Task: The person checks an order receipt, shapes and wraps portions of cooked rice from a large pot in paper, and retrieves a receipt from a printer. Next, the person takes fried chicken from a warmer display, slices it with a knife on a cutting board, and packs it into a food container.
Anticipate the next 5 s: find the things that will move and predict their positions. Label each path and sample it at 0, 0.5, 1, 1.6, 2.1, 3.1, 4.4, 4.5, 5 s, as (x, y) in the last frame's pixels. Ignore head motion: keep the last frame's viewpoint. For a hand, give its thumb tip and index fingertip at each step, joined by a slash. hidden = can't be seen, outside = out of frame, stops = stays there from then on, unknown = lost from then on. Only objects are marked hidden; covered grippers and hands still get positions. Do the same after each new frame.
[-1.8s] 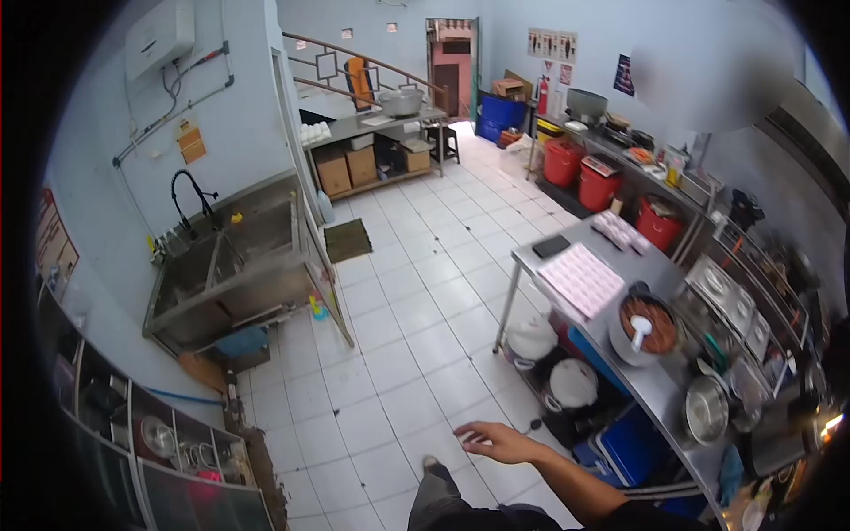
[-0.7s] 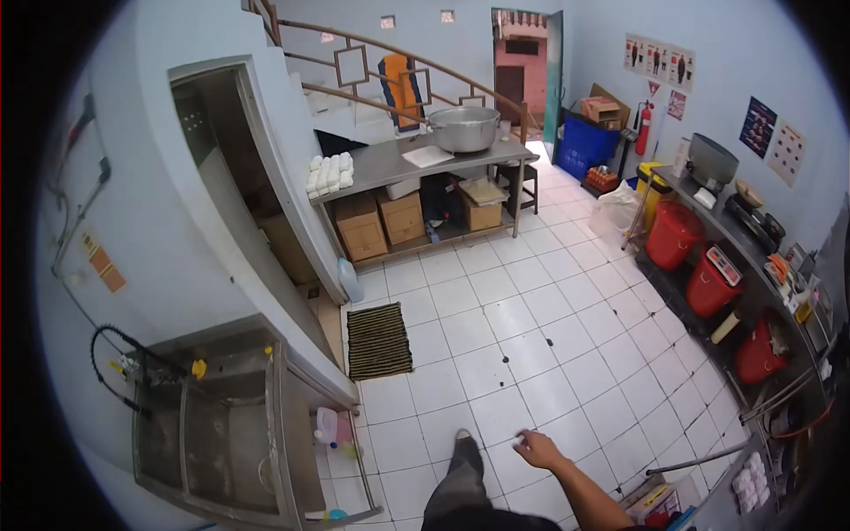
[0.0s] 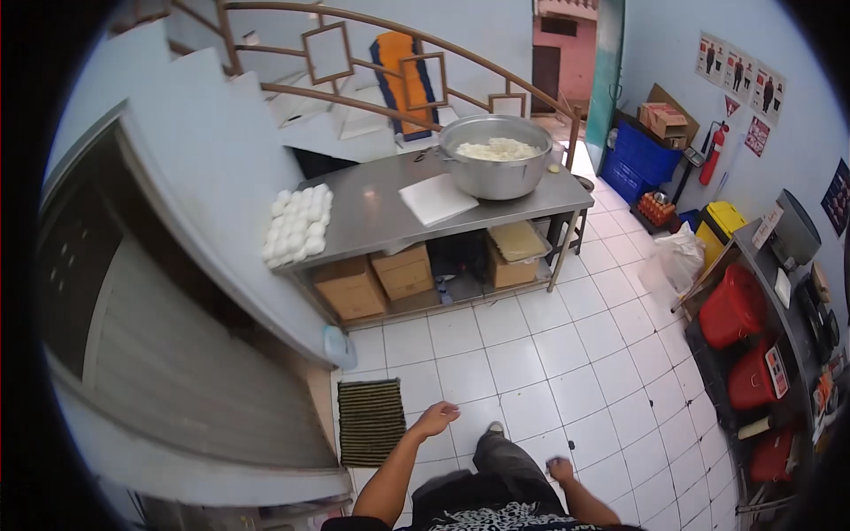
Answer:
small black bowl: hidden (487, 150) (492, 171) (454, 122) (458, 127) (456, 128) (479, 134) (481, 132) (487, 139)
white plastic rice paddle: hidden hidden (503, 178) (488, 175) (496, 143) hidden (488, 131) stops
left hand: (458, 412)/(456, 409) (431, 198)/(430, 197) (487, 174)/(489, 167) (460, 128)/(445, 113) (461, 131)/(449, 115) (459, 129)/(447, 117) (490, 132)/(473, 122) (491, 134)/(471, 117) (494, 139)/(474, 125)
right hand: (546, 462)/(549, 461) (560, 236)/(560, 236) (546, 138)/(545, 135) (501, 174)/(501, 176) (501, 141)/(504, 143) (483, 168)/(485, 172) (501, 132)/(495, 129) stops

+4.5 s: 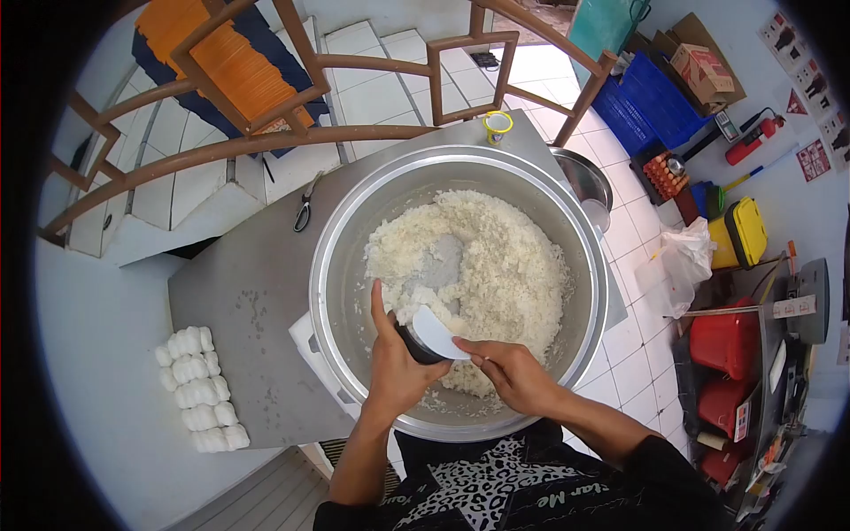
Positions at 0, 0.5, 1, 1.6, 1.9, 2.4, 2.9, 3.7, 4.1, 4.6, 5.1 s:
small black bowl: (420, 341) (438, 352) (429, 332) (274, 395) (344, 347) (318, 316) (315, 309) (322, 313) (408, 333) (414, 343) (415, 335)
white plastic rice paddle: (441, 336) (440, 335) (441, 321) (499, 276) (475, 280) (472, 320) (469, 351) (452, 321) (443, 303) (458, 336) (436, 335)
molded rice portion: hidden (451, 356) (430, 329) (274, 393) (306, 372) (342, 350) stops
left hand: (450, 357)/(376, 281) (459, 378)/(391, 290) (454, 356)/(374, 280) (303, 416)/(242, 385) (348, 360)/(330, 338) (337, 342)/(281, 302) (341, 325)/(282, 296) (349, 335)/(287, 298) (441, 356)/(353, 296) (445, 367)/(390, 305) (438, 363)/(387, 306)
right hand: (477, 357)/(457, 337) (486, 352)/(468, 336) (492, 343)/(472, 328) (505, 308)/(486, 295) (458, 313)/(451, 294) (416, 303)/(413, 295) (455, 349)/(445, 340) (464, 361)/(448, 353) (480, 352)/(458, 311) (477, 377)/(457, 352) (459, 363)/(444, 344)

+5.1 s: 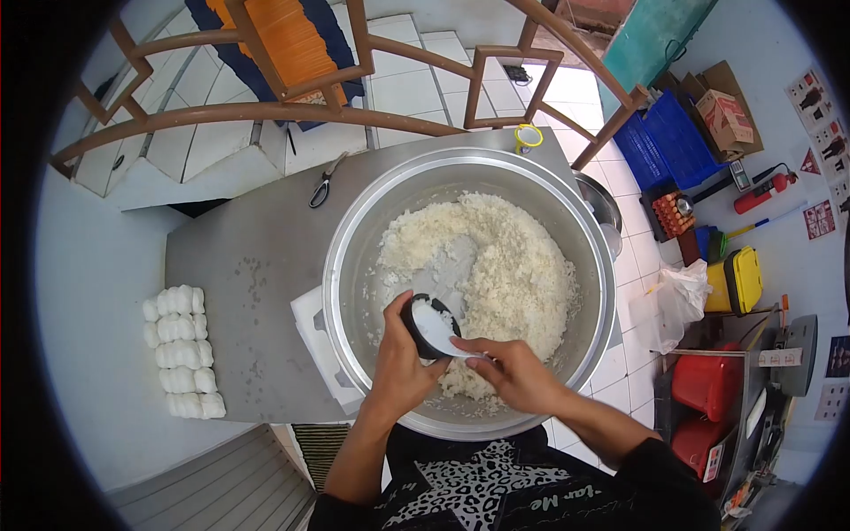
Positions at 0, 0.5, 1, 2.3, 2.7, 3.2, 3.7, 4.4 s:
small black bowl: (430, 327) (355, 318) (343, 301) (463, 348) (438, 338) (370, 429) (384, 398) (383, 393)
white plastic rice paddle: (440, 332) (490, 333) (450, 345) (469, 349) (476, 311) (456, 278) stops
white wrapping paper sheet: (313, 340) (313, 340) (313, 340) (313, 340) (313, 340) (313, 340) (340, 334) (331, 344)
molded rice portion: (340, 333) (340, 333) (340, 333) (340, 333) (340, 333) (340, 333) (340, 333) (328, 345)
molded rice portion: (437, 323) (357, 316) (345, 300) (466, 337) (440, 334) (372, 430) (385, 396) (384, 392)
left hand: (451, 357)/(410, 292) (382, 345)/(329, 292) (379, 322)/(312, 279) (482, 370)/(443, 324) (470, 354)/(405, 320) (273, 435)/(260, 370) (309, 322)/(303, 308) (286, 323)/(281, 323)
right hand: (474, 359)/(460, 338) (500, 335)/(495, 326) (452, 368)/(452, 363) (530, 358)/(511, 343) (525, 335)/(507, 314) (390, 387)/(340, 402) (403, 387)/(374, 381) (402, 385)/(378, 376)

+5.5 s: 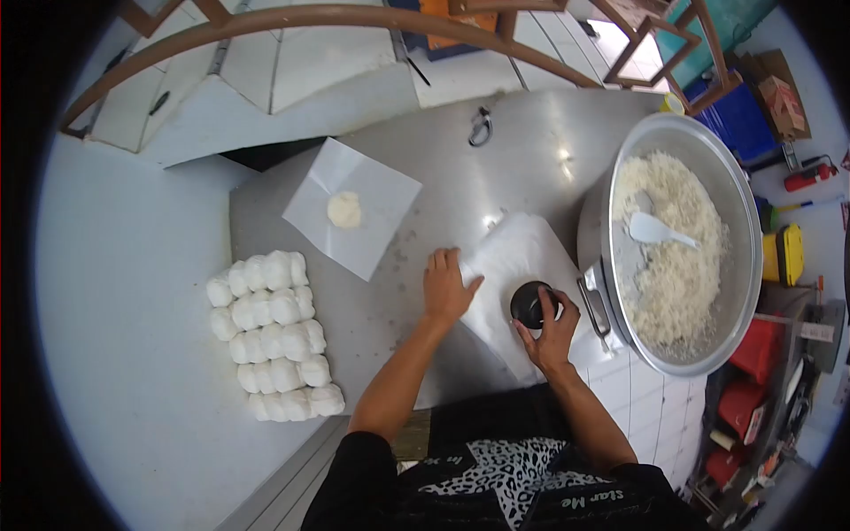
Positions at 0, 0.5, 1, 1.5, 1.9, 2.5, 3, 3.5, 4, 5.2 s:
small black bowl: (534, 304) (572, 350) (562, 348) (496, 320) (443, 271) (309, 213) (314, 186) (424, 171) (529, 325) (739, 259)
white plastic rice paddle: (656, 231) (656, 231) (656, 231) (656, 231) (656, 231) (656, 231) (656, 231) (656, 231) (656, 231) (674, 288)
white wrapping paper sheet: (351, 208) (351, 208) (351, 208) (351, 208) (351, 208) (352, 207) (347, 200) (382, 230) (390, 247) (390, 247)
white wrapping paper sheet: (525, 295) (523, 292) (454, 331) (398, 353) (383, 348) stops
molded rice portion: (344, 210) (344, 210) (344, 210) (344, 210) (344, 210) (344, 203) (343, 197) (456, 186) (505, 318) (655, 259)
molded rice portion: hidden (527, 292) (454, 327) (399, 353) (388, 350) stops
left hand: (473, 274)/(458, 252) (471, 272)/(461, 271) (407, 359)/(400, 361) (342, 360)/(338, 363) (324, 312)/(299, 295) (333, 236)/(329, 241) (313, 201)/(323, 196) (336, 239)/(320, 231) (543, 369)/(510, 273) (686, 280)/(666, 231)
right hand: (520, 323)/(543, 289) (595, 340)/(567, 334) (587, 333)/(559, 333) (527, 301)/(502, 304) (467, 267)/(468, 254) (352, 227)/(322, 209) (347, 205)/(346, 181) (476, 171)/(431, 171) (571, 273)/(537, 287) (701, 278)/(688, 274)

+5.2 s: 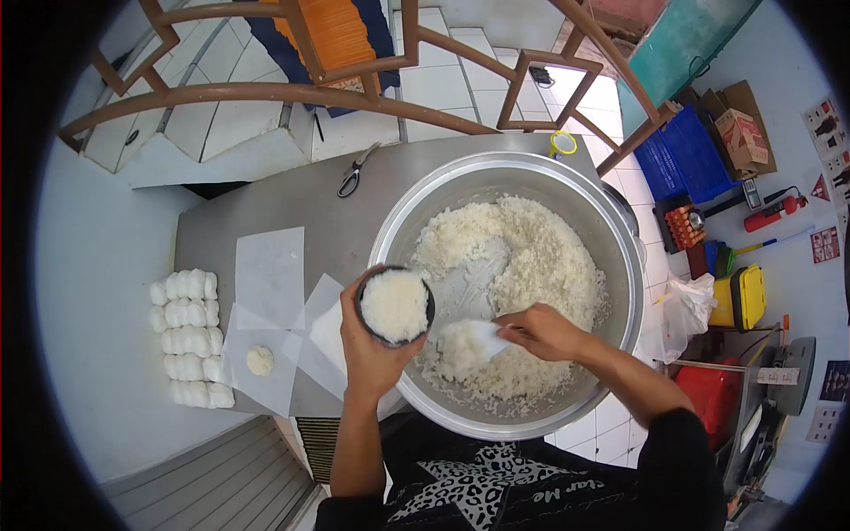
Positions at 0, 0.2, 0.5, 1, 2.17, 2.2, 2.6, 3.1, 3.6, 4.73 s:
small black bowl: (394, 307) (463, 316) (514, 317) (525, 341) (471, 332) (445, 334) (243, 267) (257, 288) (360, 477) hidden
white plastic rice paddle: (481, 340) (506, 289) (541, 288) (486, 341) (513, 288) (535, 281) (495, 348) (495, 348) (495, 348) hidden
molded rice portion: (394, 304) (448, 314) (481, 312) (497, 324) (450, 326) (429, 329) (328, 296) (271, 274) (271, 274) hidden
left hand: (428, 329)/(376, 276) (477, 339)/(433, 289) (509, 342)/(467, 289) (508, 363)/(485, 308) (470, 359)/(416, 305) (454, 362)/(396, 307) (262, 285)/(243, 257) (327, 329)/(305, 253) (282, 395)/(256, 371) outside
right hand: (504, 331)/(496, 326) (545, 322)/(540, 285) (578, 334)/(576, 292) (542, 366)/(521, 354) (558, 323)/(549, 311) (566, 315)/(559, 302) (534, 343)/(540, 315) (499, 403)/(509, 382) outside unknown

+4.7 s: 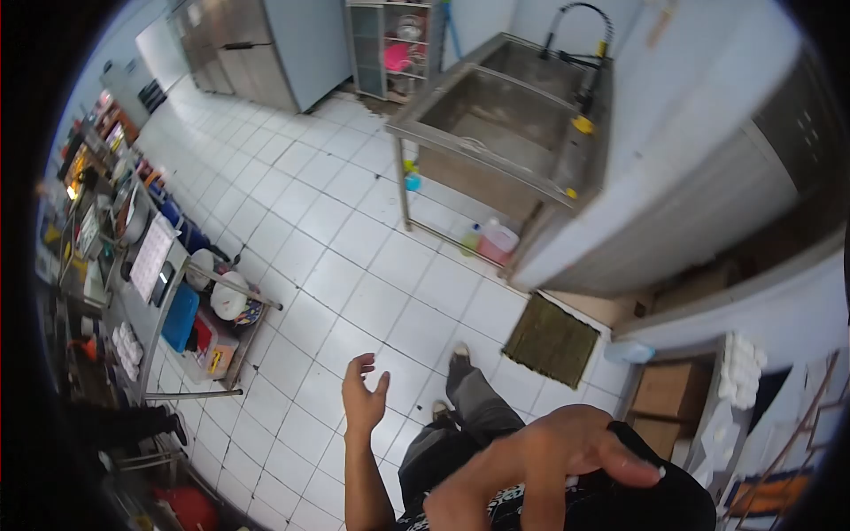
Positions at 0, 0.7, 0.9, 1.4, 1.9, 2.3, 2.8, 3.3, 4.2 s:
left hand: (387, 375)/(372, 357) (296, 341)/(299, 341) (266, 270)/(268, 273) (193, 135)/(191, 140) (187, 168)/(187, 171) (158, 103)/(157, 106) (156, 137)/(157, 139) (141, 110)/(141, 112) (136, 125)/(137, 127)
right hand: (664, 435)/outside (203, 59)/(196, 63) (176, 54)/(167, 56) (180, 53)/(178, 51) (151, 57)/(150, 57) (150, 56)/(148, 56) (140, 66)/(138, 67) (136, 67)/(137, 65) (118, 85)/(118, 84)

